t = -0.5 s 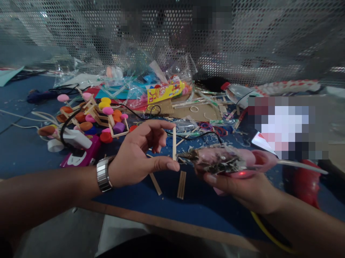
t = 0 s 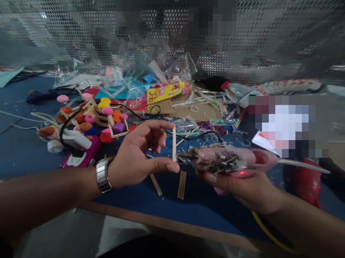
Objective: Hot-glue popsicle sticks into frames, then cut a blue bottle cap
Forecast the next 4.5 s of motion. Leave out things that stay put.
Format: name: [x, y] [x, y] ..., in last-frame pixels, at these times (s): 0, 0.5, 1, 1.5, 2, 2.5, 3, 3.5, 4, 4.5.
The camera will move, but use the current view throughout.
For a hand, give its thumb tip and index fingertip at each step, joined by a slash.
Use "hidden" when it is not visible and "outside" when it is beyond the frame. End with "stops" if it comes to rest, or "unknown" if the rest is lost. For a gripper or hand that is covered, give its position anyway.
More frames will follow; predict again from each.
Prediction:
wooden popsicle stick piece: [174, 145] [174, 146] [175, 147] [175, 148] [175, 149] [176, 150] stops
left hand: [184, 174]/[175, 129] [183, 175]/[176, 130] [183, 178]/[176, 130] [182, 180]/[177, 132] [182, 182]/[177, 132] [182, 182]/[177, 133] [182, 185]/[179, 131] [183, 186]/[179, 133] [182, 187]/[179, 133] [183, 189]/[180, 134]

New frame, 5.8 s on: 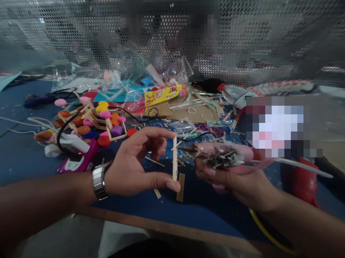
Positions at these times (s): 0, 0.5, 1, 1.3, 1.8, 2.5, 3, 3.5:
pink hot glue gun: [229, 156] [228, 154] [228, 152] [228, 151] [226, 153] [184, 151] [159, 152] [160, 152]
wooden popsicle stick piece: [175, 158] [175, 159] [175, 161] [176, 162] [176, 160] [130, 107] [109, 105] [115, 107]
left hand: [181, 198]/[178, 138] [180, 198]/[177, 139] [183, 199]/[180, 140] [182, 200]/[181, 141] [181, 197]/[179, 139] [149, 139]/[134, 89] unknown

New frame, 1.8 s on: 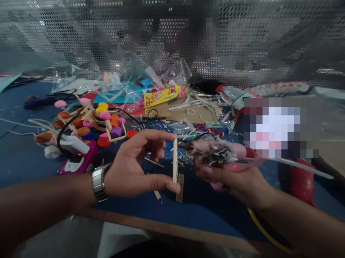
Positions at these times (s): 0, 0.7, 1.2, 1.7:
pink hot glue gun: [224, 154] [183, 152] [159, 153] [160, 153]
wooden popsicle stick piece: [175, 161] [131, 110] [111, 108] [117, 109]
left hand: [181, 197]/[178, 140] [149, 141]/[135, 92] unknown
right hand: [196, 167]/[183, 152] [170, 170]/[154, 145] [168, 169]/[149, 160] [170, 165]/[151, 163]

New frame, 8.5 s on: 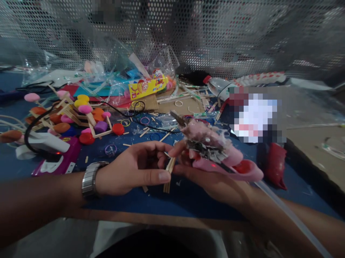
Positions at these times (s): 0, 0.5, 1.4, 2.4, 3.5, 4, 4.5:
pink hot glue gun: [217, 153] [214, 158] [214, 159] [213, 158] [216, 148] [214, 156] [208, 149]
wooden popsicle stick piece: [170, 166] [170, 171] stops
left hand: [179, 177]/[171, 162] [181, 182]/[167, 166] [180, 184]/[170, 170] [179, 189]/[174, 163] [173, 198]/[178, 168] [174, 198]/[169, 169] [177, 194]/[170, 164]
right hand: [166, 168]/[169, 158] [162, 169]/[171, 172] [163, 169]/[173, 168] [161, 173]/[176, 176] [166, 163]/[176, 160] [165, 176]/[172, 169] [164, 172]/[175, 166]

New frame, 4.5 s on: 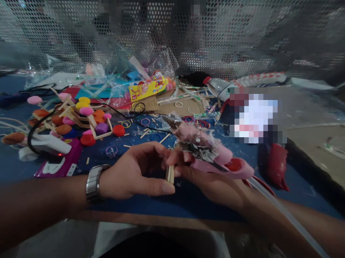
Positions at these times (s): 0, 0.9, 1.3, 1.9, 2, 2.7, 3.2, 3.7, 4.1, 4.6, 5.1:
pink hot glue gun: [207, 150] [215, 138] [216, 137] [211, 148] [211, 150] [213, 155] [212, 156] [213, 156] stops
wooden popsicle stick piece: [170, 174] [163, 153] [159, 144] [158, 142] [157, 142] [157, 142] [158, 143] [159, 144] [159, 145] [159, 146] [160, 147]
left hand: [177, 195]/[170, 165] [170, 172]/[169, 138] [167, 160]/[162, 132] [167, 158]/[158, 131] [167, 158]/[159, 130] [166, 158]/[159, 130] [167, 159]/[160, 131] [166, 161]/[161, 131] [165, 162]/[161, 131] [166, 164]/[161, 131] [166, 167]/[163, 131]
right hand: [164, 174]/[175, 167] [179, 151]/[191, 150] [191, 146]/[198, 159] [197, 156]/[194, 161] [200, 162]/[187, 156] [195, 170]/[182, 153] [196, 171]/[183, 154] [195, 171]/[183, 156] [196, 172]/[180, 154] [196, 172]/[185, 157] [197, 173]/[184, 156]

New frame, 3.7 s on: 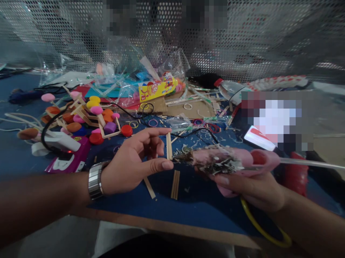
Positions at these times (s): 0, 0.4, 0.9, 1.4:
left hand: [177, 164]/[171, 132] [176, 165]/[171, 132] [177, 168]/[172, 133] [177, 171]/[174, 132]

